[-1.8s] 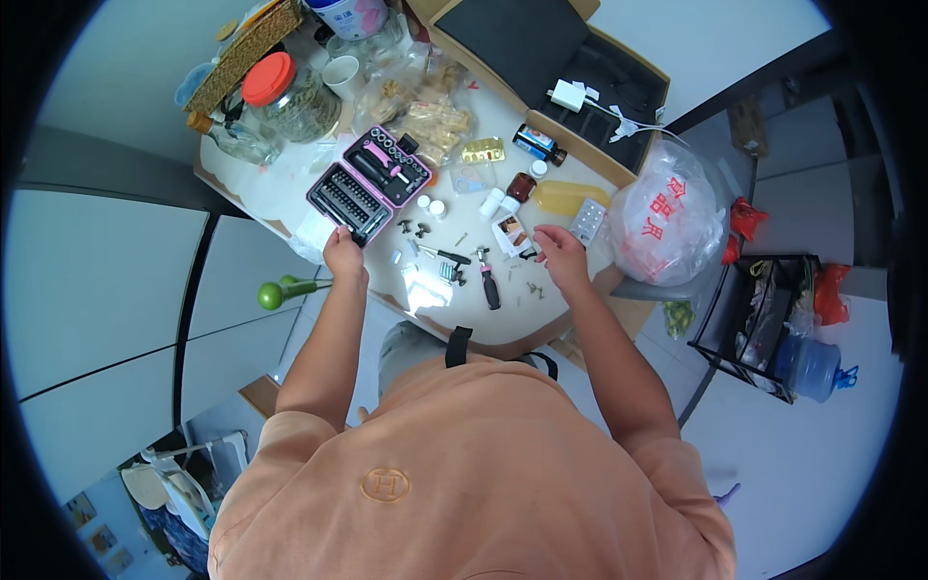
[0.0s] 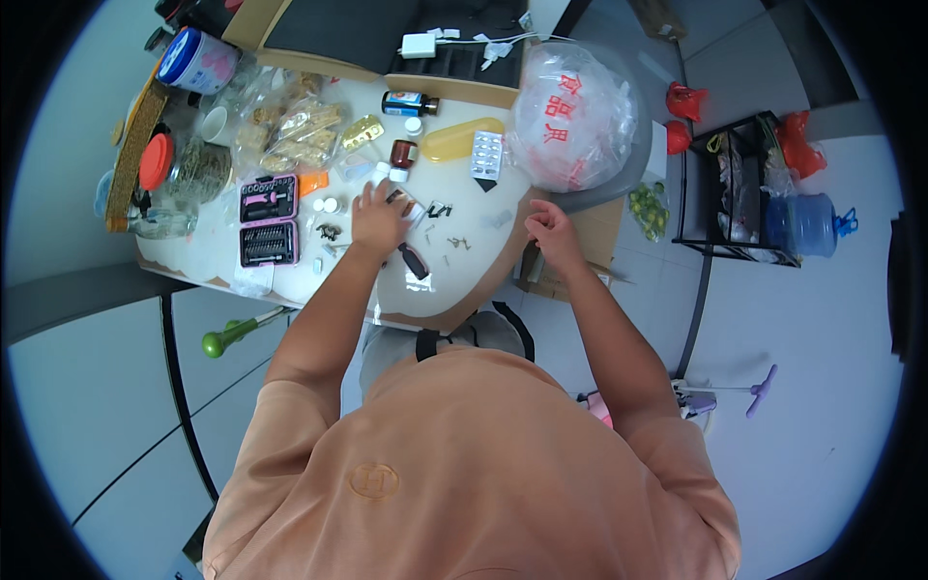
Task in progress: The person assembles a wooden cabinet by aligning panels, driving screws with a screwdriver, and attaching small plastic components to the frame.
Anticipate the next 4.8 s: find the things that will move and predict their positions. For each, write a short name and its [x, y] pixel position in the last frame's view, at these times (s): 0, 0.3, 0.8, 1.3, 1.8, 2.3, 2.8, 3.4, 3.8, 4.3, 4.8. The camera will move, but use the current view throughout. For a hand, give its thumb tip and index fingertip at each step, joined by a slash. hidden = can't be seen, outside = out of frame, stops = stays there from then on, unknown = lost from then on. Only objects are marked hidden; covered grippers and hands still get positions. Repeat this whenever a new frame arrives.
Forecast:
left hand: [409, 228]/[409, 203] [406, 222]/[408, 196] [413, 212]/[418, 188] [476, 195]/[476, 165] [507, 182]/[507, 164] [691, 262]/[701, 251] [751, 242]/[757, 231] [723, 89]/[721, 75] [750, 22]/[749, 8] outside outside
right hand: [526, 224]/[529, 205] [550, 242]/[556, 225] [516, 261]/[523, 246] [574, 289]/[583, 273] [629, 294]/[633, 280] [730, 345]/[734, 334] [772, 309]/[777, 299] [767, 128]/[770, 119] [771, 47]/[775, 41] [752, 8]/[758, 7] outside

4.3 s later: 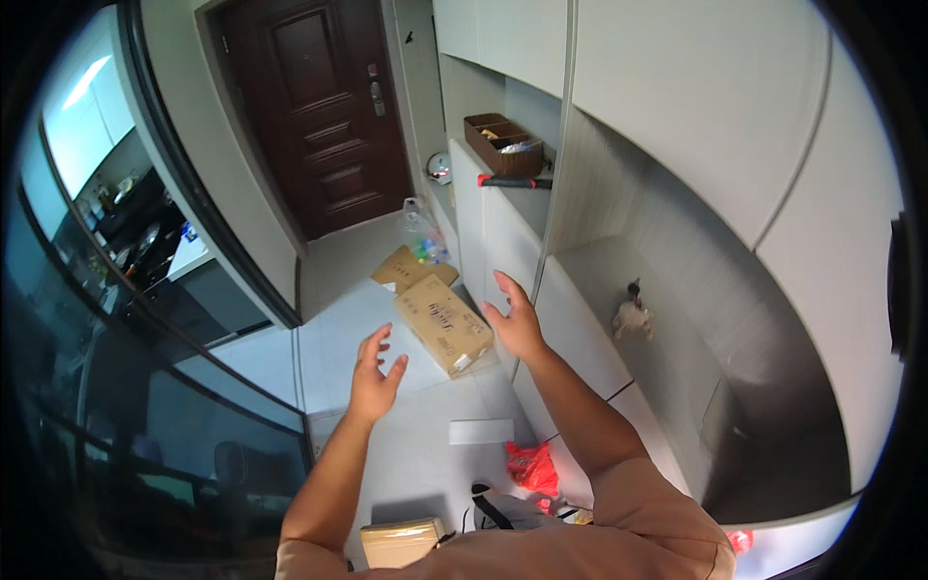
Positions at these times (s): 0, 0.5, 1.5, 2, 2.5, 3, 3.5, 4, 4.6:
yellow plastic card: hidden hidden hidden hidden hidden [542, 157] [520, 175] [530, 486] outside
left hand: [404, 361]/[388, 328] [463, 190]/[461, 166] [488, 189]/[500, 163] [485, 186]/[500, 162] [486, 187]/[502, 163] [486, 187]/[502, 164] [498, 164]/[510, 168] [535, 470]/[528, 466] outside
right hand: [485, 309]/[498, 277] [501, 206]/[511, 182] [548, 151]/[555, 153] [528, 186]/[537, 185] [531, 192]/[542, 193] [546, 151]/[555, 156] [534, 181]/[534, 186] [512, 505]/[511, 501] outside

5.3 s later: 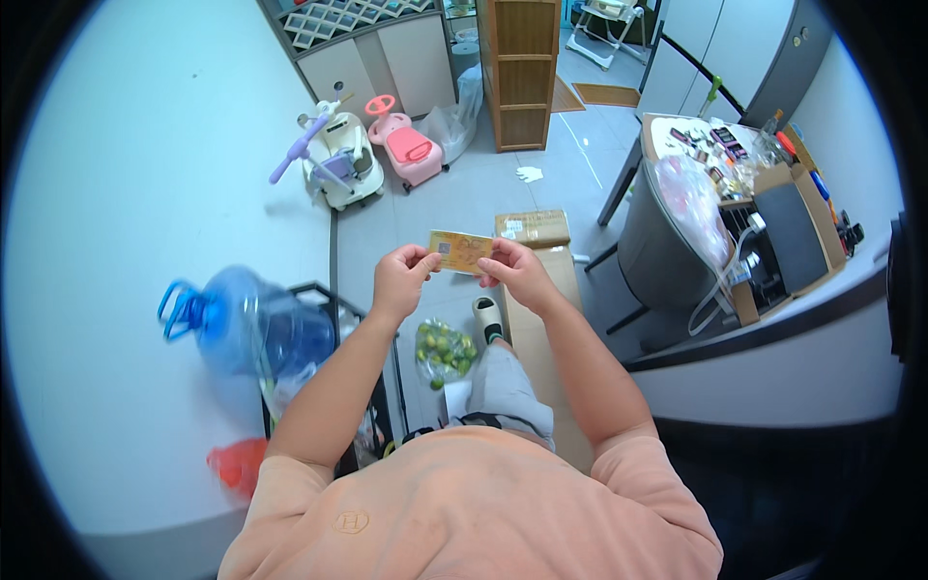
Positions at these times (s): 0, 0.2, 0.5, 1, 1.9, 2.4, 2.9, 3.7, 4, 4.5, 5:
yellow plastic card: [461, 252] [469, 195] [502, 125] [573, 55] [570, 9] [549, 3] [544, 11] [545, 26] [549, 23] stops
left hand: [437, 256]/[436, 262] [451, 200]/[449, 204] [465, 128]/[464, 124] [531, 35]/[531, 22] unknown
right hand: [480, 262]/[475, 254] [476, 194]/[471, 200] [506, 125]/[503, 132] [577, 55]/[577, 57] [574, 8]/[572, 11] [552, 2]/[549, 4] [548, 12]/[548, 15] [551, 28]/[549, 30] [555, 25]/[554, 27] [553, 25]/[553, 25] [548, 19]/[548, 24]

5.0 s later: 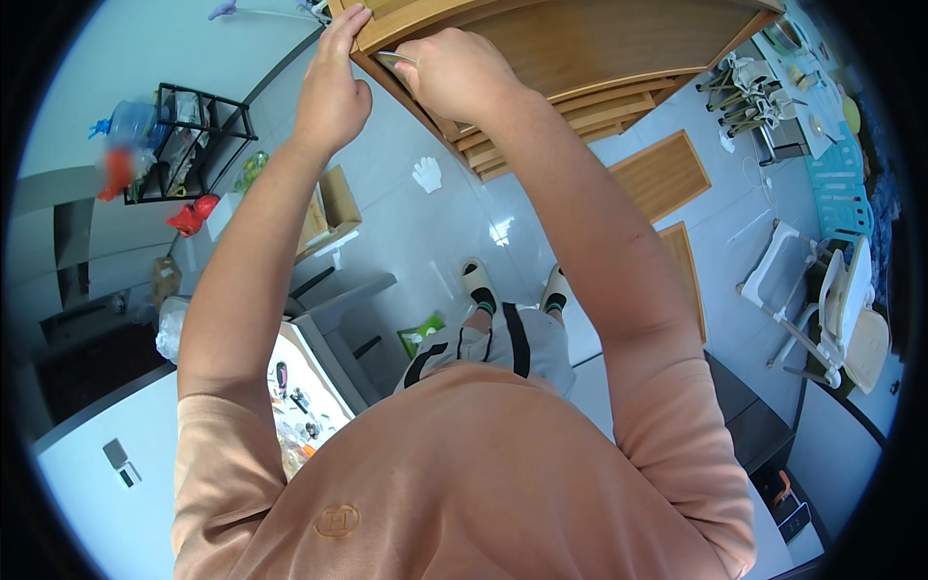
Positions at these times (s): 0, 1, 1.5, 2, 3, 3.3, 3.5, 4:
large framed wooden cabinet door panel: [580, 52] [580, 52] [580, 52] [570, 47] [594, 76] [612, 74] [607, 79] [616, 84]
left hand: [350, 82]/[377, 10] [349, 75]/[373, 4] [352, 61]/[365, 3] [467, 115]/[424, 112] [430, 99]/[442, 96] [454, 100]/[457, 98] [447, 103]/[454, 103] [467, 105]/[460, 103]
right hand: [407, 68]/[421, 77] [421, 71]/[417, 69] [408, 61]/[413, 61] [403, 65]/[418, 64] [396, 66]/[410, 69] [414, 69]/[425, 74] [408, 67]/[426, 75] [397, 68]/[400, 60]

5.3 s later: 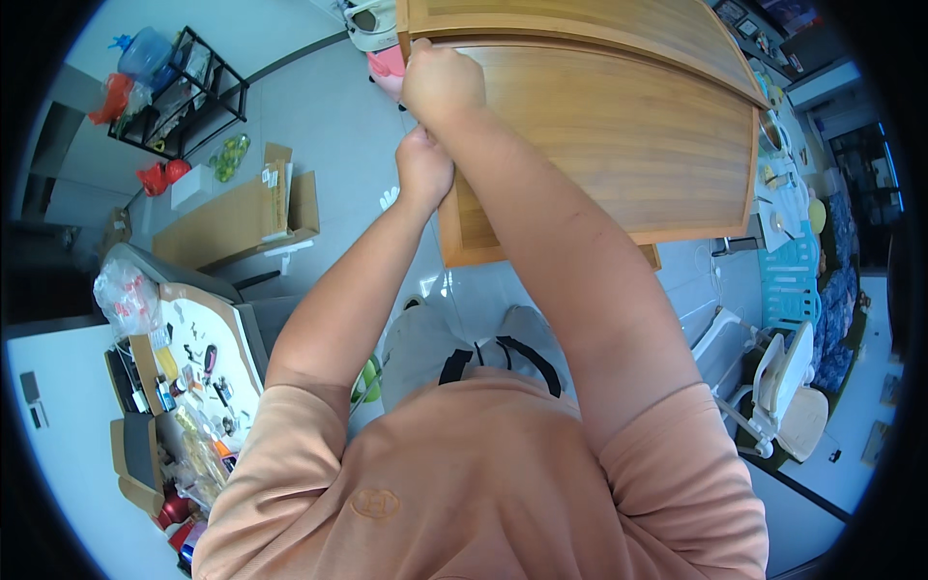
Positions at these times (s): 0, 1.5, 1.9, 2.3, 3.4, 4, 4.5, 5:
yellow plastic card: hidden [413, 99] [405, 126] [369, 109] [310, 102] [340, 66] [691, 54] [715, 43]
large framed wooden cabinet door panel: [602, 142] [597, 143] [593, 150] [572, 143] [586, 149] [610, 155] [570, 152] [611, 115]
left hand: [456, 134]/[453, 135] [381, 104]/[431, 119] [407, 98]/[424, 113] [390, 97]/[391, 108] [334, 108]/[336, 126] [347, 76]/[329, 84] [692, 66]/[686, 51] [719, 60]/[714, 50]
right hand: [419, 71]/[425, 66] [418, 115]/[430, 116] [438, 169]/[447, 148] [673, 175]/[692, 176] [725, 120]/[724, 138] [728, 125]/[725, 146] [717, 127]/[708, 148] [712, 120]/[697, 136]

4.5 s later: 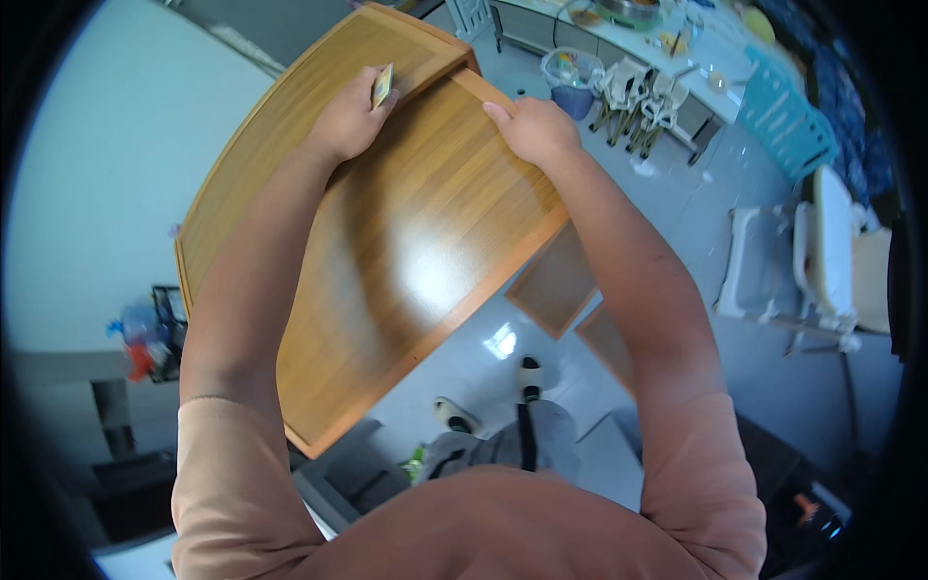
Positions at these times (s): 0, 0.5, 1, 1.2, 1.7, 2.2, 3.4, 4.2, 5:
yellow plastic card: [383, 86] [368, 59] [376, 44] [392, 45] [388, 37] [388, 39] [384, 41] [468, 122] [513, 118]
large framed wooden cabinet door panel: [399, 261] [409, 203] [415, 198] [418, 196] [411, 187] [411, 187] [412, 205] [407, 222] [409, 226]
left hand: [390, 99]/[382, 84] [391, 68]/[394, 51] [402, 54]/[400, 34] [426, 55]/[414, 36] [418, 49]/[407, 30] [409, 50]/[405, 44] [405, 49]/[402, 40] [481, 110]/[488, 113] [510, 130]/[501, 103]
right hand: [489, 110]/[517, 129] [479, 108]/[496, 130] [481, 117]/[495, 143] [480, 114]/[495, 139] [484, 104]/[490, 132] [472, 95]/[490, 135] [473, 86]/[484, 111] [477, 126]/[473, 130] [476, 131]/[494, 121]

